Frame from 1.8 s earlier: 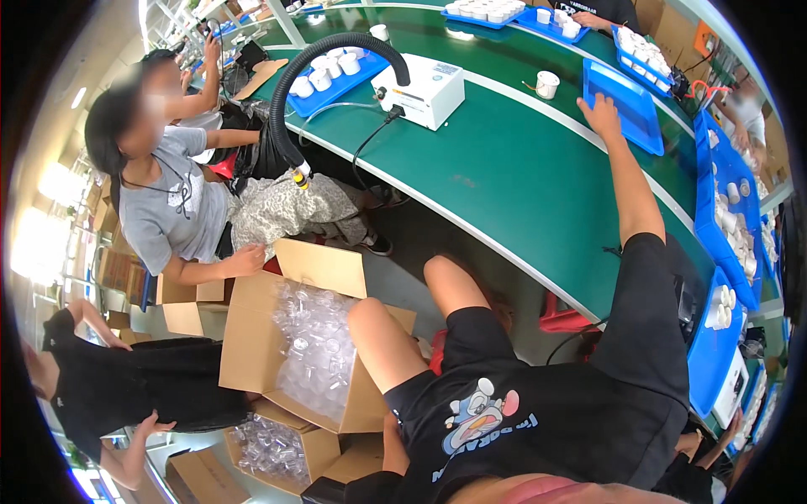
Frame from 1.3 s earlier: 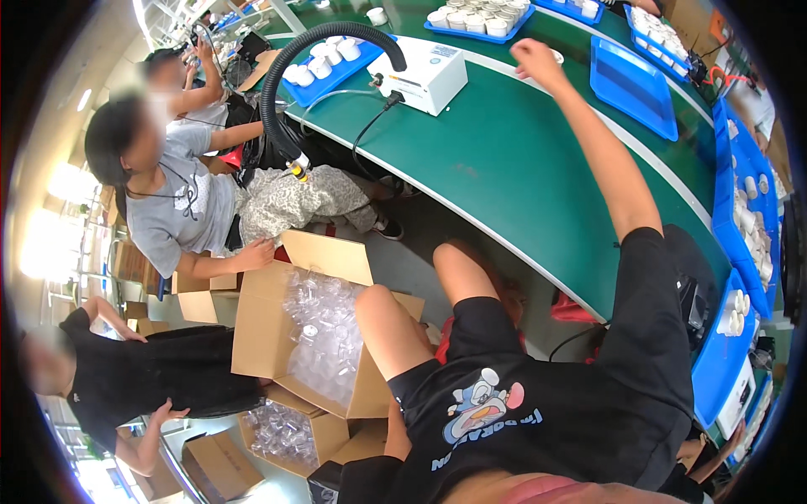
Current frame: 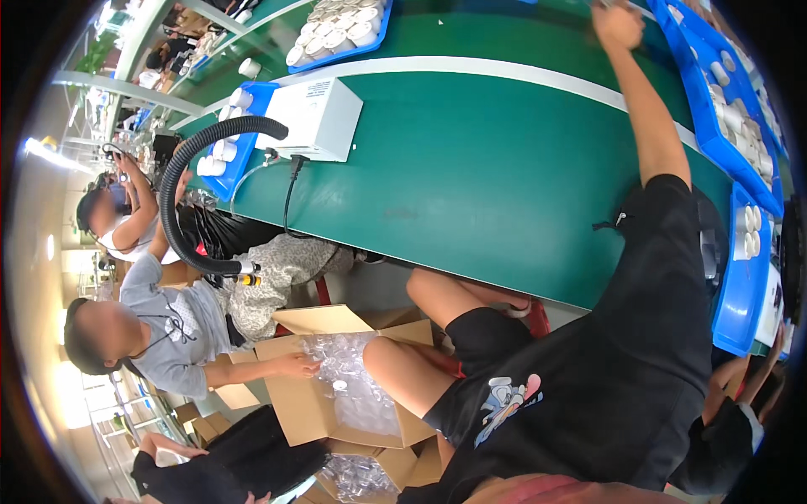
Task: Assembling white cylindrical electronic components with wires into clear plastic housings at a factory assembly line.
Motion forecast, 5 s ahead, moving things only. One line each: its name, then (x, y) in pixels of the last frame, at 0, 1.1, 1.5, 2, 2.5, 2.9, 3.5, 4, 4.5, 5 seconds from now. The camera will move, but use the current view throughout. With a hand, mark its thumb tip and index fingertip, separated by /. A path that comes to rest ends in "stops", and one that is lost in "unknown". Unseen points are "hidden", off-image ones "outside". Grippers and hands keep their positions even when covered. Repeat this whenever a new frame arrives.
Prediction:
blue tray of white components: (339, 30) (370, 24) (447, 51) (503, 169) (518, 216) stops
white cylindrical wired component: hidden (414, 22) (414, 22) (414, 22) (570, 164) (614, 147) (499, 292) (461, 266) (314, 223) (434, 263)
clear plastic housing: hidden hidden hidden (414, 412) (393, 410) (415, 362) (332, 296) (305, 274) (400, 381) (355, 362)
white component in clear housing: (610, 4) (601, 28) (601, 28) (601, 28) (601, 28) (601, 28) (601, 28) (601, 28) (601, 28) hidden
left hand: (417, 424)/(414, 426) (467, 441)/(477, 447) (438, 417)/(450, 421) (400, 408)/(411, 404) (378, 417)/(381, 403) (387, 368)/(412, 349) (329, 290)/(326, 290) (287, 283)/(307, 263) (382, 384)/(401, 371) (364, 368)/(338, 354)
right hand: (597, 3)/(623, 1) (426, 22)/(434, 31) (518, 68)/(524, 75) (577, 229)/(579, 230) (577, 259)/(602, 217) (595, 275)/(607, 234) (480, 326)/(469, 322) (430, 297)/(423, 297) (292, 253)/(286, 257) (412, 336)/(385, 323)

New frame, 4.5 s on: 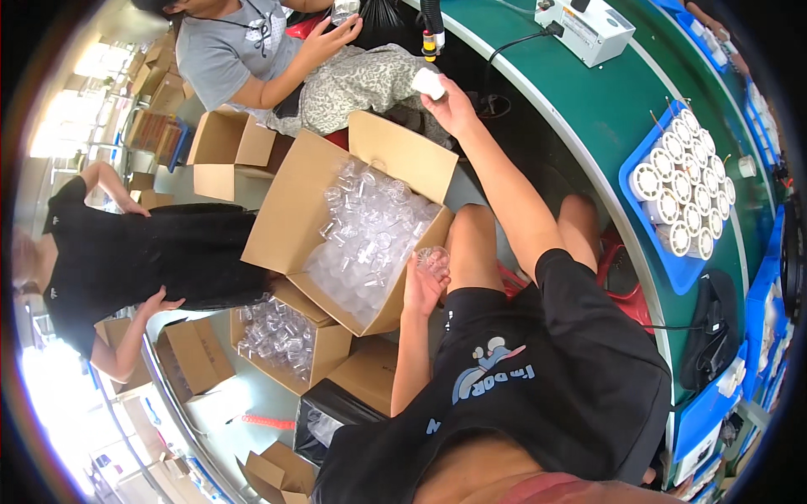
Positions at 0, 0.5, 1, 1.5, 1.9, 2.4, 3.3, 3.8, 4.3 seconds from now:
white cylindrical wired component: (429, 84) (518, 197) (538, 238) (530, 248) (521, 253) (527, 261) (553, 236) stops
clear plastic housing: (432, 263) (470, 205) (545, 264) (552, 274) (550, 278) (554, 288) (567, 273) (575, 269) (574, 265)
left hand: (414, 254)/(440, 255) (474, 212)/(448, 181) (539, 274)/(522, 218) (535, 280)/(535, 254) (538, 287)/(535, 262) (548, 299)/(540, 256) (562, 298)/(546, 244) (562, 283)/(540, 236) (554, 285)/(539, 236)
right hand: (443, 75)/(431, 75) (531, 222)/(528, 189) (565, 280)/(578, 238) (555, 284)/(562, 239) (551, 283)/(556, 242) (559, 290)/(562, 250) (592, 265)/(580, 236) (597, 270)/(584, 233) (588, 265)/(583, 233)

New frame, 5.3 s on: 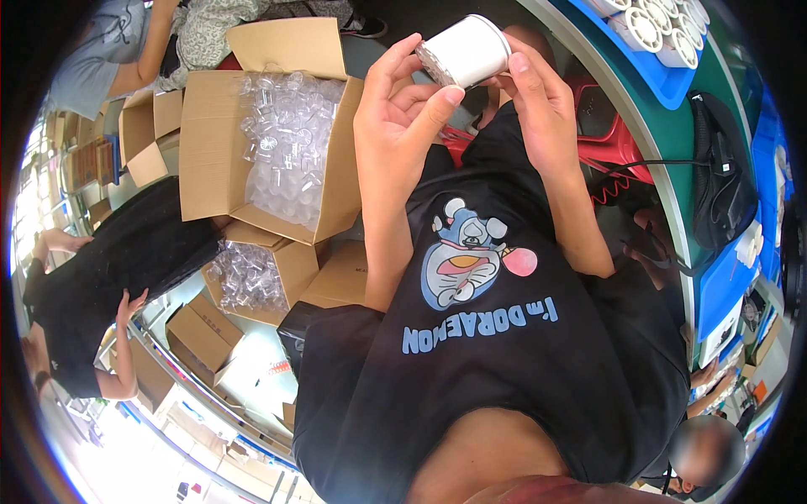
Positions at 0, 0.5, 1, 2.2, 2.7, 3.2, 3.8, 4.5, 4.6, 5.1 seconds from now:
white cylindrical wired component: (678, 49) (678, 49) (678, 49) (678, 49) (688, 54) (716, 58) hidden (630, 31) (625, 39) (620, 60)
clear plastic housing: hidden hidden hidden hidden hidden hidden (308, 150) (323, 7) outside outside
left hand: (463, 93)/(415, 41) (446, 77)/(432, 69) (446, 58)/(458, 76) (432, 119)/(439, 127) (317, 151)/(309, 154) (323, 132)/(307, 139) (318, 147)/(300, 151) (295, 14)/(326, 3) outside outside
right hand: (521, 61)/(491, 37) (515, 82)/(493, 32) (476, 95)/(489, 21) unknown

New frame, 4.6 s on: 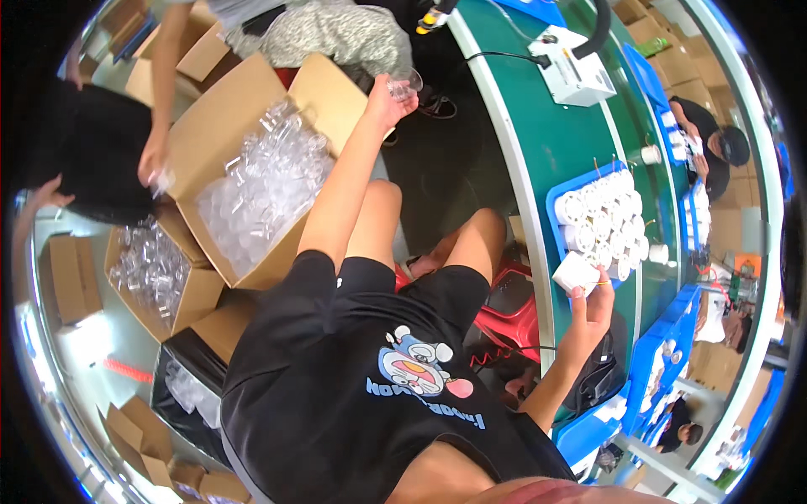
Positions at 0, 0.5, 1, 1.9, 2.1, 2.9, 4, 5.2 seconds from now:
white cylindrical wired component: (576, 275) (565, 285) (426, 85) (483, 206) (486, 222) (478, 257) (467, 254) (509, 241)
clear plastic housing: (403, 86) (401, 57) (355, 241) (418, 199) (435, 217) (447, 249) (465, 256) (508, 243)
left hand: (387, 73)/(410, 83) (383, 49)/(406, 59) (342, 216)/(367, 232) (401, 167)/(410, 186) (420, 182)/(426, 200) (431, 211)/(439, 222) (457, 265)/(453, 235) (485, 267)/(481, 210)
right hand: (580, 289)/(602, 266) (574, 296)/(588, 275) (449, 78)/(433, 78) (468, 218)/(476, 193) (472, 233)/(480, 211) (480, 279)/(494, 244) (489, 257)/(477, 235) (521, 260)/(522, 230)

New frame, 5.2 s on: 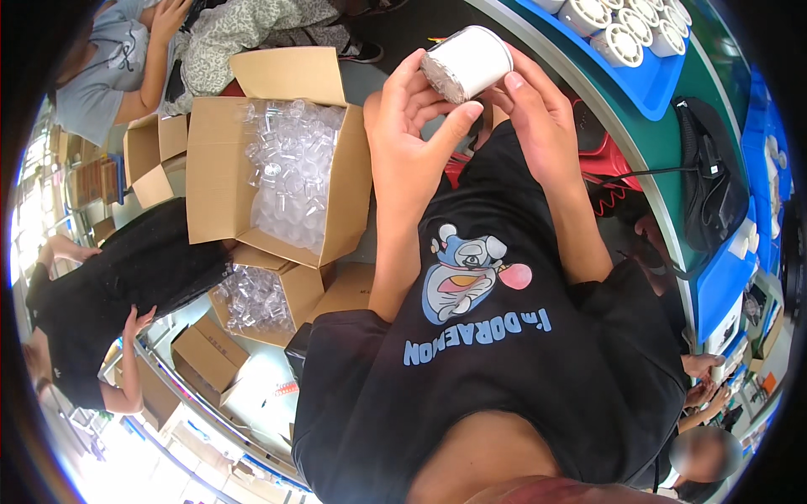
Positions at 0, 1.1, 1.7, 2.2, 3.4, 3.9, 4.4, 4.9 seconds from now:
white cylindrical wired component: (668, 39) (668, 39) (668, 39) (668, 39) (668, 39) (676, 36) hidden outside
left hand: (476, 109)/(425, 55) (451, 84)/(437, 89) (401, 77)/(472, 107) (396, 60)/(467, 76) (382, 135)/(390, 137) (330, 141)/(318, 140) (319, 106)/(298, 99) (341, 194)/(336, 193)
right hand: (519, 76)/(496, 43) (492, 101)/(492, 46) (486, 117)/(498, 45) (470, 103)/(490, 43) unknown

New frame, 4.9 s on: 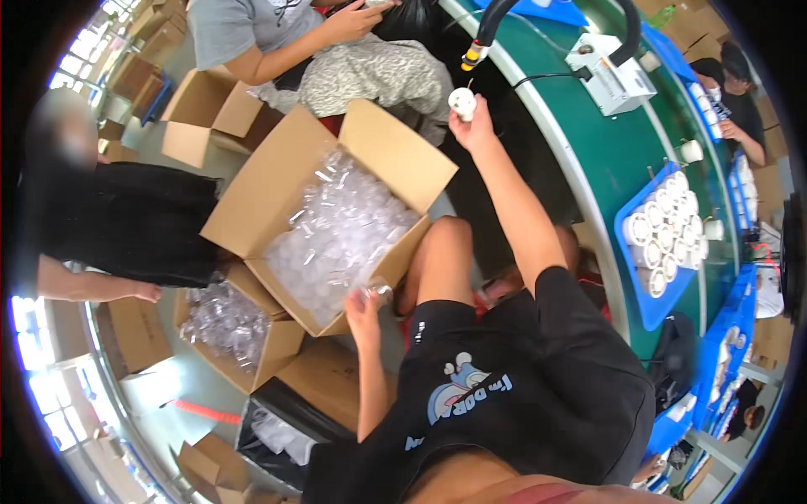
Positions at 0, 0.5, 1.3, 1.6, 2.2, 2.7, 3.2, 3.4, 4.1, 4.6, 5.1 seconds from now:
white cylindrical wired component: (463, 103) (452, 101) (436, 104) (500, 207) (492, 216) (422, 125) (531, 241) (545, 269) (566, 299) (559, 313) (547, 309)
clear plastic housing: (376, 294) (361, 328) (377, 205) (432, 105) (415, 122) (385, 255) (467, 245) (496, 267) (527, 299) (540, 309) (537, 304)
left hand: (370, 293)/(361, 289) (347, 320)/(361, 316) (363, 188)/(379, 187) (444, 110)/(428, 87) (399, 109)/(424, 116) (363, 237)/(390, 236) (453, 238)/(455, 216) (485, 264)/(483, 235) (514, 299)/(515, 266) (530, 319)/(530, 280) (530, 323)/(524, 283)
right hand: (475, 94)/(460, 96) (463, 93)/(452, 90) (456, 97)/(440, 99) (515, 198)/(499, 194) (505, 208)/(493, 201) (444, 115)/(432, 114) (524, 252)/(540, 221) (535, 280)/(557, 248) (586, 310)/(584, 263) (575, 320)/(575, 274) (568, 310)/(559, 276)

